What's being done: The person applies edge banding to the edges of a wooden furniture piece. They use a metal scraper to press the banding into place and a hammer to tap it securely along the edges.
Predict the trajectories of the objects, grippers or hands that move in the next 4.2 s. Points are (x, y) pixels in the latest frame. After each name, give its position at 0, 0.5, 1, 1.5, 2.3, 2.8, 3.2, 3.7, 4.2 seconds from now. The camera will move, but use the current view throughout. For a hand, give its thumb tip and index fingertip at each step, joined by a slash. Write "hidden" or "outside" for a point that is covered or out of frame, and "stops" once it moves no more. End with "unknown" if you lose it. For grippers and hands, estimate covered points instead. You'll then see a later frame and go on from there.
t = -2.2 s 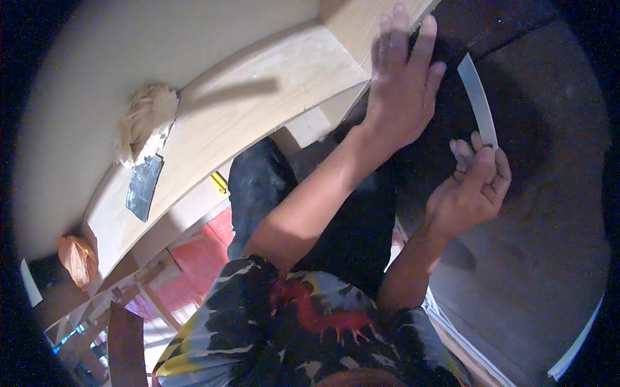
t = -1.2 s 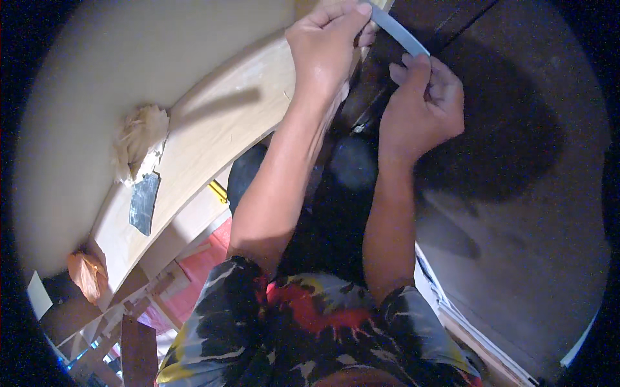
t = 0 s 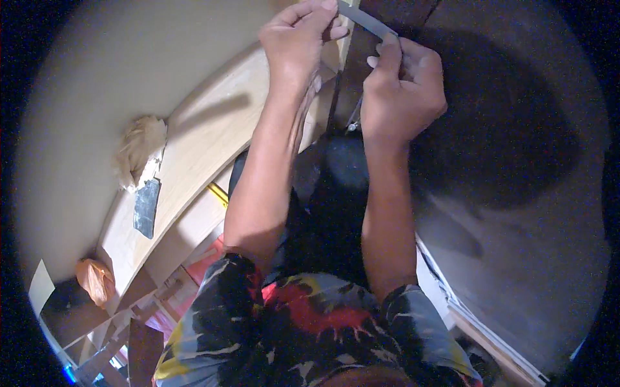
thin metal scraper blade: (366, 20) (362, 15) (364, 15) (355, 6) (413, 58) (403, 32) (374, 13) stops
left hand: (326, 1)/(330, 5) (325, 2)/(327, 6) (324, 5)/(329, 10) outside (366, 37)/(350, 21) (361, 40)/(340, 18) (341, 2)/(347, 8) outside/(341, 2) outside
right hand: (389, 39)/(392, 42) (386, 32)/(390, 38) (389, 29)/(397, 29) (380, 19)/(386, 24) (437, 105)/(440, 100) (428, 75)/(429, 75) (401, 39)/(402, 44) (395, 34)/(396, 42) (392, 28)/(396, 37)

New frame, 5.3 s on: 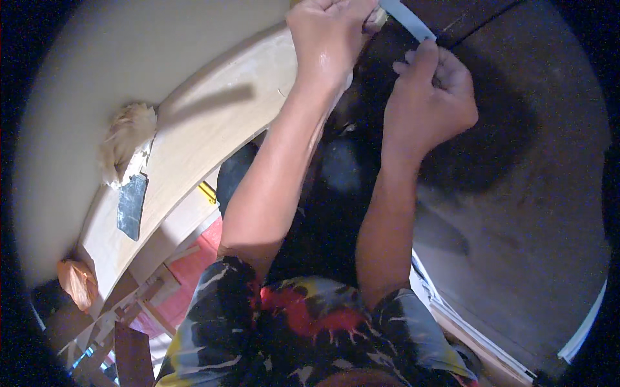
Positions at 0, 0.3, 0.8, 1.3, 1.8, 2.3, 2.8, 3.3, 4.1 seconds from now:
thin metal scraper blade: (406, 17) (398, 22) (400, 21) (404, 25) (405, 22) (485, 129) (418, 51) (376, 14) (388, 6)
left hand: outside (369, 1)/(368, 4) outside outside outside (416, 53)/(394, 6) (354, 45)/(341, 28) (356, 4)/outside outside
right hand: (425, 41)/(423, 47) (422, 50)/(419, 57) (415, 51)/(412, 55) (414, 57)/(412, 62) (418, 52)/(415, 55) (482, 177)/(474, 173) (442, 93)/(439, 91) (412, 33)/(414, 42) (419, 15)/(425, 25)

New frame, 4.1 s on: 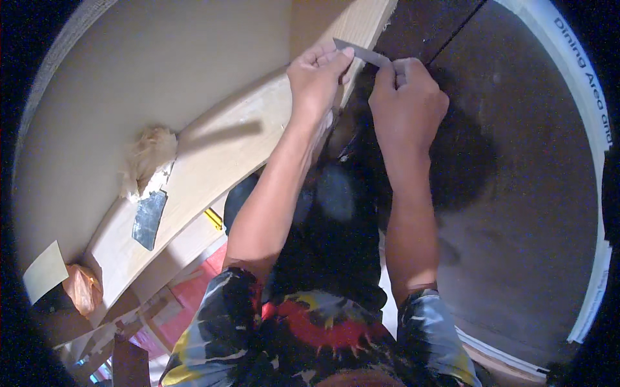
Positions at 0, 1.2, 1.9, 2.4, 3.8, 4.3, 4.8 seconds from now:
thin metal scraper blade: (363, 53) (426, 188) (403, 211) (397, 212) (345, 214) (311, 219) (295, 193)
left hand: (348, 48)/(341, 46) (426, 32)/outside (347, 132)/(313, 105) (343, 135)/(313, 107) (331, 202)/(331, 198) (302, 212)/(306, 213) (235, 280)/(223, 269)
right hand: (385, 59)/(391, 66) (448, 215)/(443, 215) (425, 230)/(422, 230) (418, 228)/(414, 231) (365, 222)/(359, 222) (317, 228)/(317, 215) (296, 211)/(293, 205)

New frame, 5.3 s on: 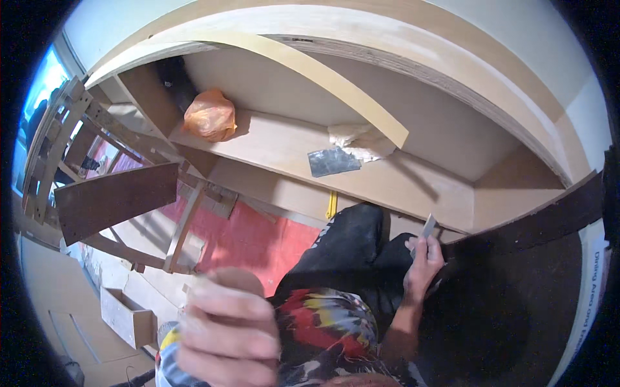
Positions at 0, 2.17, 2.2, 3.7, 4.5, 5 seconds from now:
thin metal scraper blade: (428, 228) (458, 243) (457, 243) (374, 258) (399, 266) (412, 256)
short wood veneer edge banding strip: hidden hidden hidden hidden (404, 243) (463, 233)
left hand: (267, 381)/(272, 381) (323, 152)/(333, 140) (332, 165)/(347, 157) (376, 189)/(389, 177) (424, 210)/(437, 202) (455, 223)/(462, 206)
right hand: (426, 239)/(423, 237) (452, 249)/(457, 247) (452, 248)/(456, 246) (369, 267)/(371, 262) (409, 257)/(407, 256) (445, 234)/(442, 227)

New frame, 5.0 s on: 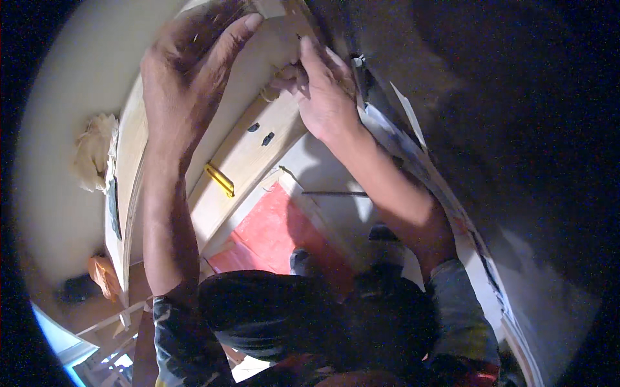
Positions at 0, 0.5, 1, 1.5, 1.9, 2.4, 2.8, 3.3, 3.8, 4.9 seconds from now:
thin metal scraper blade: (321, 126) (306, 95) (287, 58) (326, 113) (347, 146) (363, 174) (339, 182) (307, 155) (220, 88) hidden
short wood veneer edge banding strip: (274, 8) (240, 20) (196, 42) (200, 84) (196, 86) (282, 187) (281, 193) (280, 203) (278, 218) hidden
metal file with red and black handle: (351, 193) (351, 193) (351, 193) (351, 193) (351, 193) (351, 193) (351, 193) (351, 193) (348, 200) (348, 93)
left hand: (241, 25)/(223, 2) outside (163, 51)/(152, 40) (168, 85)/(169, 69) (182, 84)/(177, 63) (268, 191)/(264, 189) (305, 205)/(300, 188) (287, 197)/(290, 176) (193, 117)/(206, 85) (244, 12)/outside
right hand: (303, 45)/(293, 46) (296, 30)/(292, 22) (287, 77)/(287, 71) (320, 17)/(321, 5) (314, 10)/(318, 11) (362, 167)/(363, 166) (342, 178)/(345, 176) (303, 181)/(305, 176) (363, 205)/(361, 199) (356, 123)/(357, 109)

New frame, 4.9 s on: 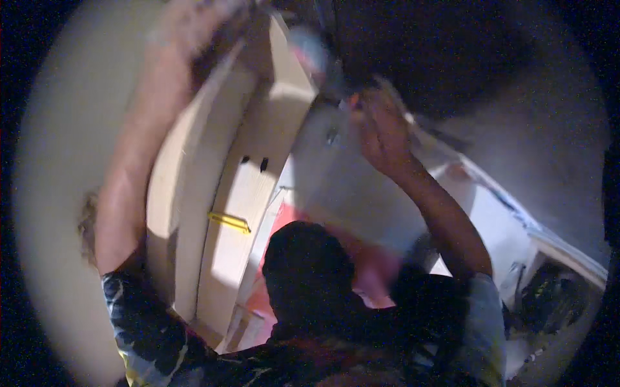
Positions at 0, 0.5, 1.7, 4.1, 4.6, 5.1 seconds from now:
metal file with red and black handle: (337, 89) (371, 99) (335, 94) (323, 116) (302, 92) (307, 113)
left hand: (219, 43)/(233, 17) outside outside outside outside outside
right hand: (349, 113)/(343, 102) (361, 105)/(357, 85) (321, 106)/(323, 92) (315, 129)/(310, 117) (294, 106)/(285, 91) (294, 127)/(293, 118)

